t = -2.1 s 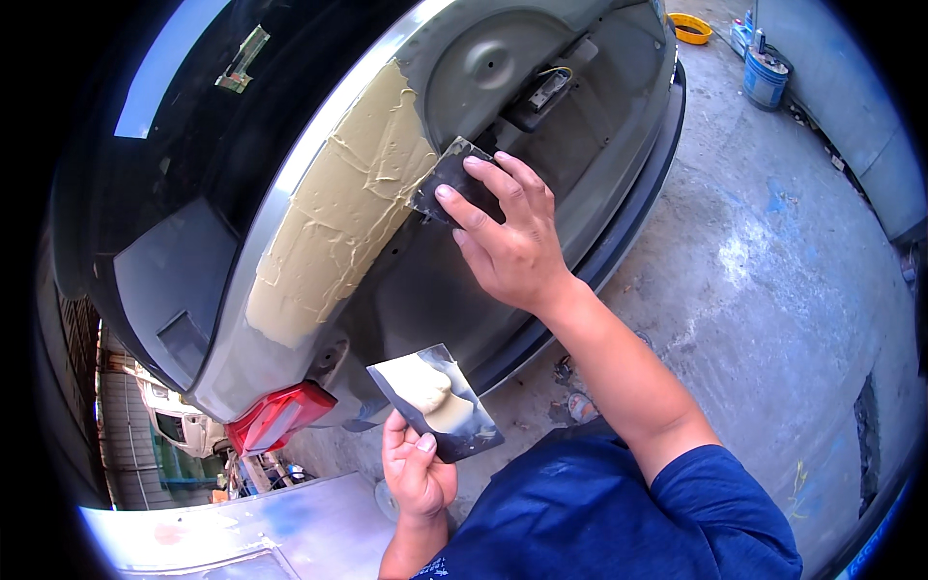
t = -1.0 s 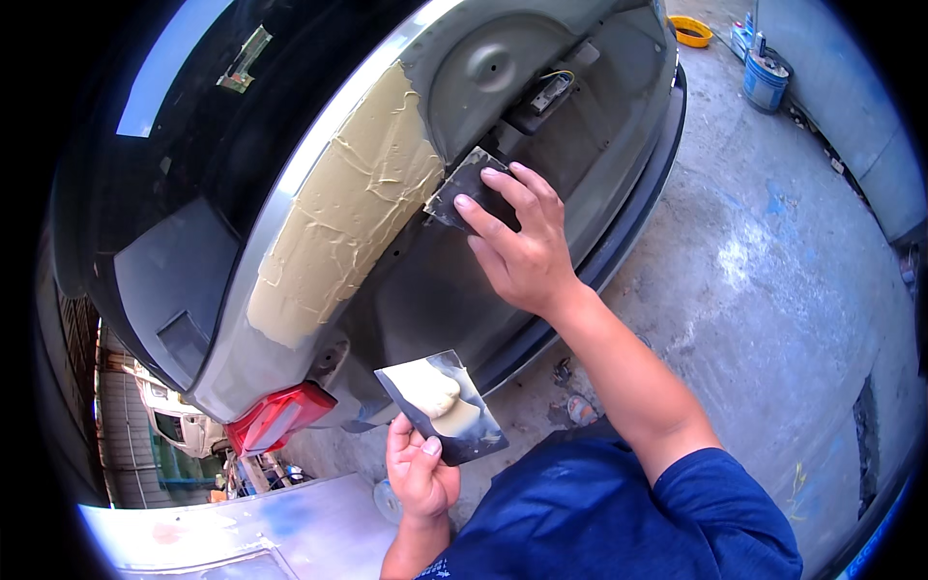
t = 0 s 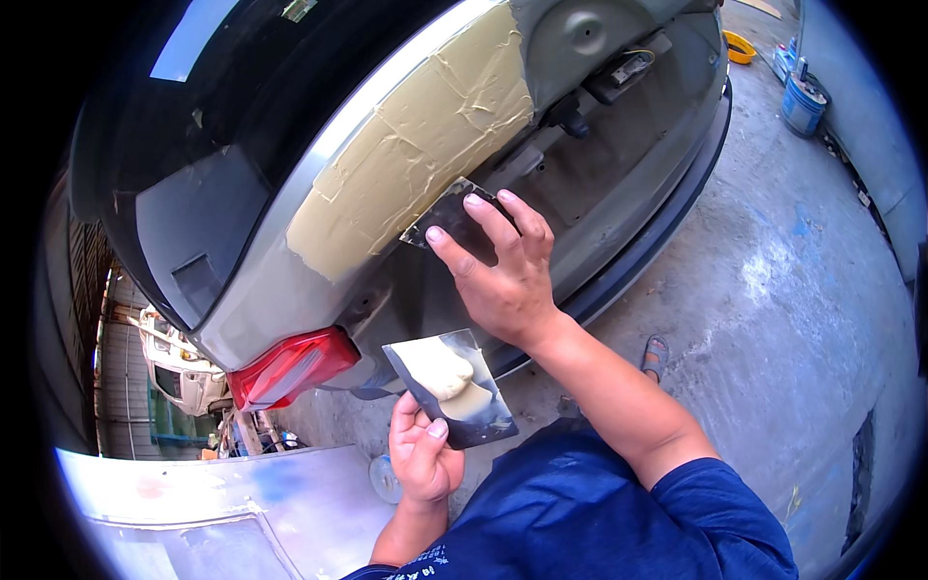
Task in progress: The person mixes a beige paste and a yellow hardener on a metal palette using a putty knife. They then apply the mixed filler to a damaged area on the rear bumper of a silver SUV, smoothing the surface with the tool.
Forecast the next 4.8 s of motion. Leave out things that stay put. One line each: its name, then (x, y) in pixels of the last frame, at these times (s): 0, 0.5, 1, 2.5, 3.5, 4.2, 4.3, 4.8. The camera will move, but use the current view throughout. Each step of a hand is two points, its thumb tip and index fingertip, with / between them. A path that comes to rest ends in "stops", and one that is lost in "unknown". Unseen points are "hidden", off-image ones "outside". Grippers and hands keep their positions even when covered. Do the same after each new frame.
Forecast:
dark rectangular putty spreader: (452, 219) (443, 235) (416, 243) (480, 193) (518, 231) (548, 288) (583, 226) (552, 22)
metal palette with beige filler: (451, 386) (435, 394) (429, 402) hidden (420, 357) (433, 301) (404, 313) (473, 320)
right hand: (469, 257)/(438, 241) (454, 271)/(424, 258) (435, 281)/(405, 266) (485, 231)/(460, 211) (524, 285)/(506, 252) (579, 344)/(559, 308) (604, 295)/(596, 248) (572, 72)/(553, 22)

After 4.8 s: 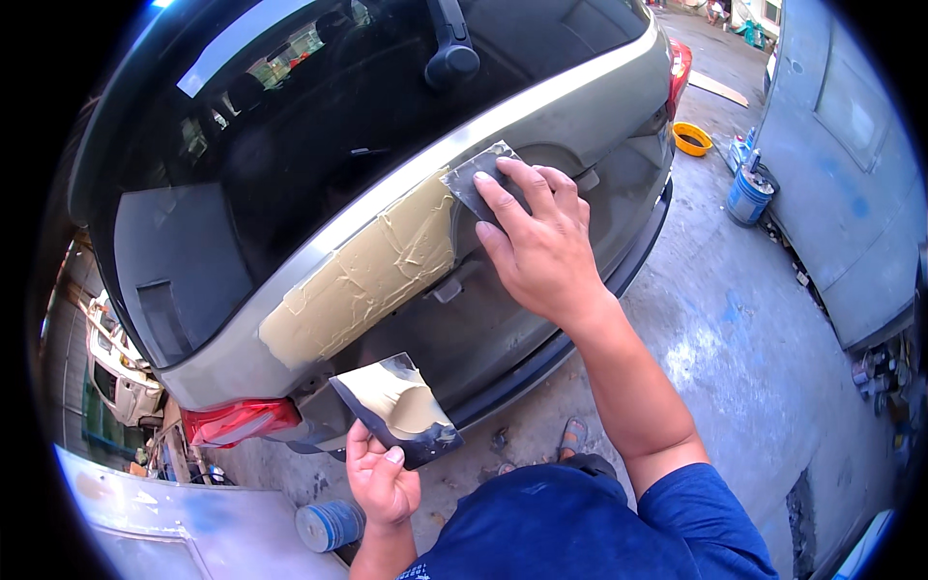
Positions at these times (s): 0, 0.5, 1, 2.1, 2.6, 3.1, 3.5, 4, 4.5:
dark rectangular putty spreader: (486, 183) (479, 173) (485, 180) (486, 209) (506, 202) (510, 155) (506, 155) (493, 171) (511, 169)
metal palette with beige filler: (396, 409) (409, 403) (413, 402) (409, 398) (412, 397) (416, 396) (423, 393) (421, 394) hidden
left hand: (396, 455)/(370, 404) (409, 450)/(383, 399) (411, 449)/(387, 400) (409, 444)/(384, 394) (410, 441)/(388, 392) (416, 441)/(393, 389) stops
right hand: (492, 229)/(486, 184) (486, 216)/(478, 174) (494, 228)/(485, 187) (521, 238)/(485, 225) (530, 246)/(507, 213) (512, 199)/(510, 154) (512, 200)/(508, 157) (499, 218)/(496, 175) (517, 218)/(511, 177)

